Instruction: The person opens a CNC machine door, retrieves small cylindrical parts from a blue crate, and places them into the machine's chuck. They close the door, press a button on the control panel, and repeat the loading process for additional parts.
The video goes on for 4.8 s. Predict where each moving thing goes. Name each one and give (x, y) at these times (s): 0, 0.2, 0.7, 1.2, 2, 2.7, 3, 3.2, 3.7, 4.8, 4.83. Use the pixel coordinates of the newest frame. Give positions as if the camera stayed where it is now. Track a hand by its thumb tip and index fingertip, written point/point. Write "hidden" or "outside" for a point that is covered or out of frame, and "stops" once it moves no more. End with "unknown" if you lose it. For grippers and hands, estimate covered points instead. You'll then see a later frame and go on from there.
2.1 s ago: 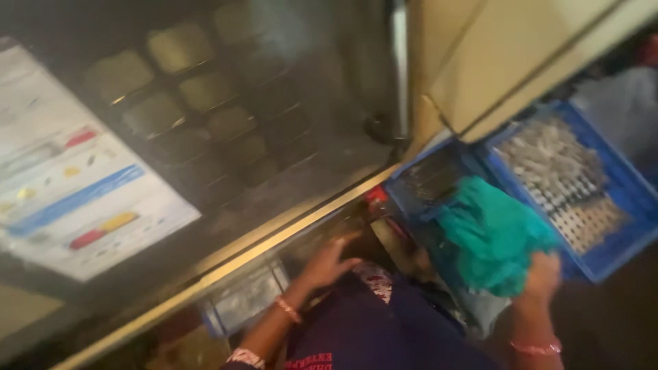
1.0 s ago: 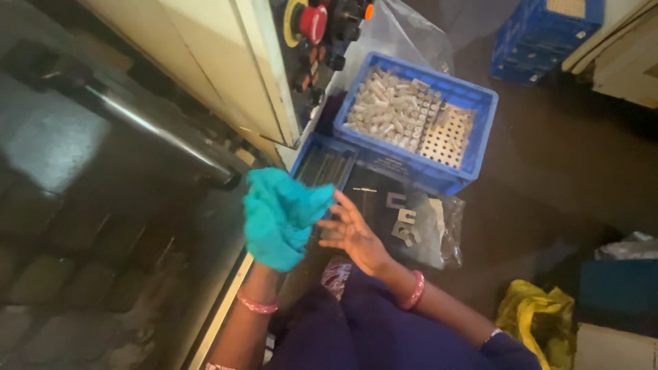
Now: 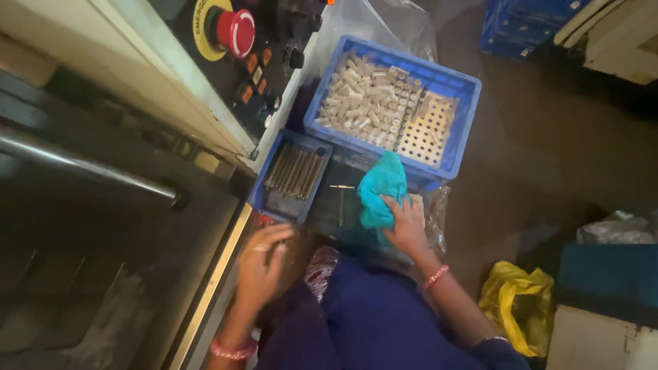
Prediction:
teal cloth rag: (382, 191) (379, 212) (387, 217) stops
left hand: (281, 245)/(287, 232) (207, 239)/(197, 228) (157, 185)/(121, 183) (149, 197)/(108, 200) (144, 203)/(107, 205) (147, 201)/(108, 204) (146, 201)/(106, 202) (146, 202)/(104, 205) stops
right hand: (384, 229)/(383, 201) (391, 212)/(391, 197) (428, 139)/(424, 128) (424, 100)/(429, 95) (410, 117)/(413, 114) (429, 113)/(431, 110) (422, 121)/(428, 116) (424, 117)/(425, 116) (406, 126)/(410, 125) (410, 134)/(407, 125) (410, 134)/(408, 126)

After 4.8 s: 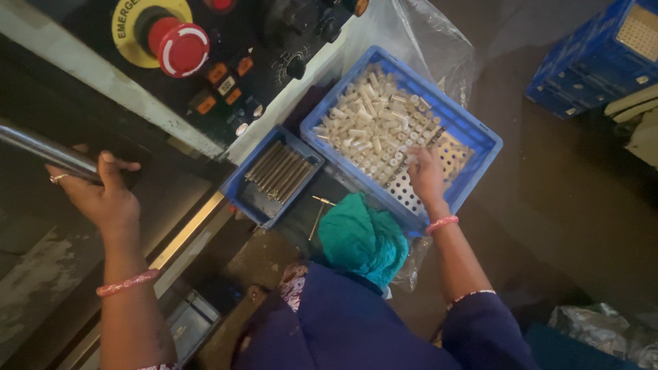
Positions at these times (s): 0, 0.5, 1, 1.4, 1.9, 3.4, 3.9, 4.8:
right hand: (412, 163)/(413, 154) (413, 167)/(413, 164) (444, 151)/(445, 139) (437, 149)/(438, 143) (410, 170)/(415, 166) (420, 206)/(407, 202) (406, 179)/(408, 176) (395, 182)/(395, 178)

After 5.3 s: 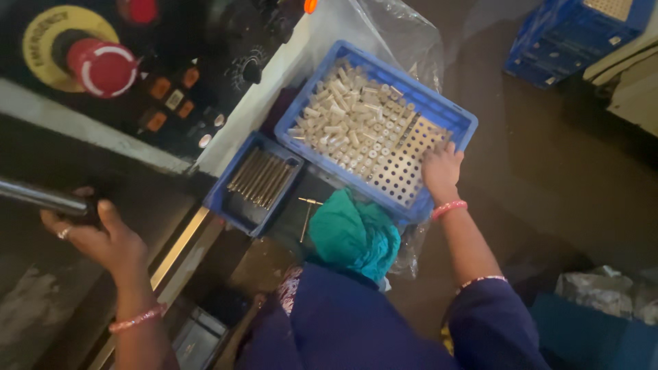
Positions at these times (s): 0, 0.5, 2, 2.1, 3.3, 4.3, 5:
left hand: (104, 201)/(48, 204) (258, 248)/(246, 227) (352, 187)/(351, 188) (354, 186)/(353, 187) (358, 186)/(358, 185) (351, 176)/(349, 174) (190, 222)/(186, 217)
right hand: (426, 160)/(427, 159) (418, 167)/(419, 167) (404, 197)/(404, 194) (401, 199)/(400, 197) (395, 185)/(397, 181) (390, 184)/(394, 180) (388, 186)/(377, 183)

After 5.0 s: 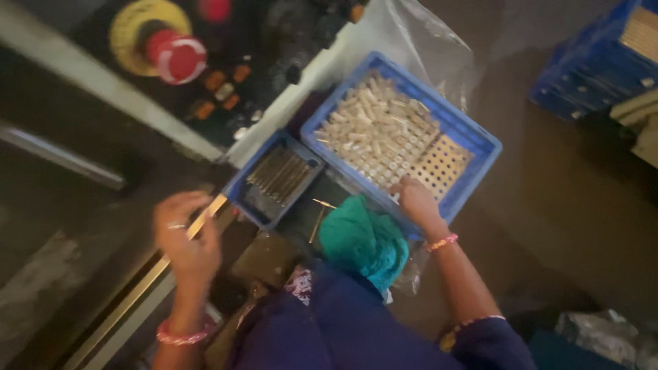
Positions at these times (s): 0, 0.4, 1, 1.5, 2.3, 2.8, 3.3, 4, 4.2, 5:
sliding CNC machine door with handle: (62, 236) (62, 236) (62, 236) outside outside outside stops
T-handle wrench: (320, 217) (320, 217) (320, 217) (320, 217) (320, 217) (320, 217) (320, 217) (320, 217) (334, 199) (342, 221)
metal shaft with drive clamp: hidden hidden hidden hidden outside outside outside (7, 225) (79, 227) (305, 217)
left hand: (209, 208)/(206, 202) (130, 153)/(78, 146) (186, 144)/(170, 128) (149, 200)/(138, 183) outside outside (52, 192)/(46, 198) (72, 204)/(69, 205) (129, 221)/(124, 219) (316, 228)/(314, 221)
right hand: (401, 198)/(391, 194) (402, 185)/(405, 185) (275, 121)/(282, 115) (307, 108)/(312, 106) (331, 92)/(338, 95) (352, 90)/(355, 91) (368, 98)/(372, 95) (364, 189)/(364, 179) (349, 213)/(354, 194) (342, 213)/(353, 195)

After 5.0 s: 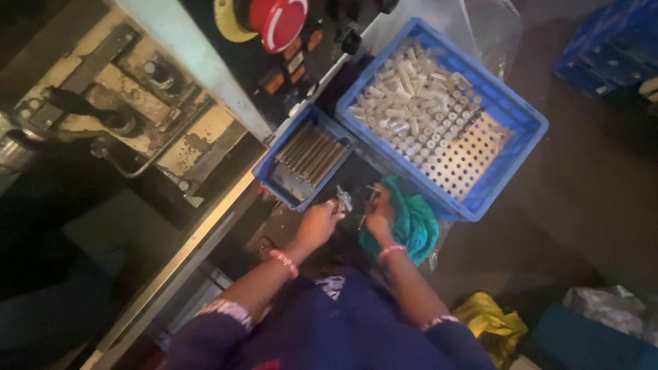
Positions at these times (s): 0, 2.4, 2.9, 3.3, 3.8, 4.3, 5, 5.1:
T-handle wrench: (367, 206) (364, 181) stops
metal shaft with drive clamp: hidden (30, 179) (32, 176) (29, 177) (32, 173) outside stops
left hand: (342, 213)/(339, 206) (39, 149)/(52, 152) (39, 153)/(34, 148) (34, 152)/(32, 147) (40, 151)/(41, 147) outside outside outside

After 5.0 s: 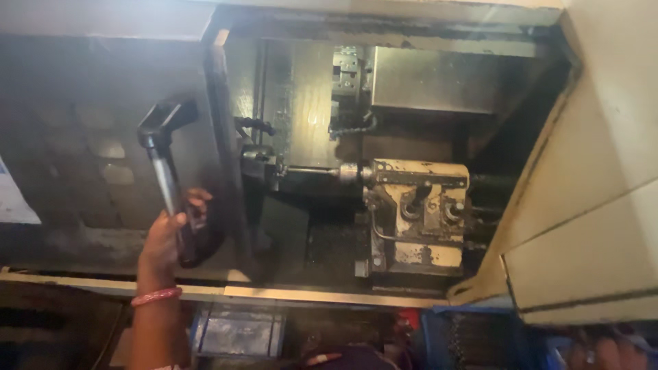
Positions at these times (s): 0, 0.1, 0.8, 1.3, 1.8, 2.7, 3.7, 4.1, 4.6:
sliding CNC machine door with handle: (98, 170) (111, 170) (211, 168) (266, 165) (299, 175) (353, 220) (353, 175) stops
left hand: (182, 218)/(198, 203) (200, 219)/(213, 207) (348, 233)/(345, 222) (413, 257)/(409, 245) (457, 257)/(445, 228) (459, 270)/(440, 230) (466, 277)/(456, 237) outside/(487, 362) outside
right hand: (589, 337)/(593, 324) (589, 342)/(592, 332) (577, 341)/(577, 339) (569, 340)/(575, 340) (561, 335)/(565, 330) outside outside outside outside

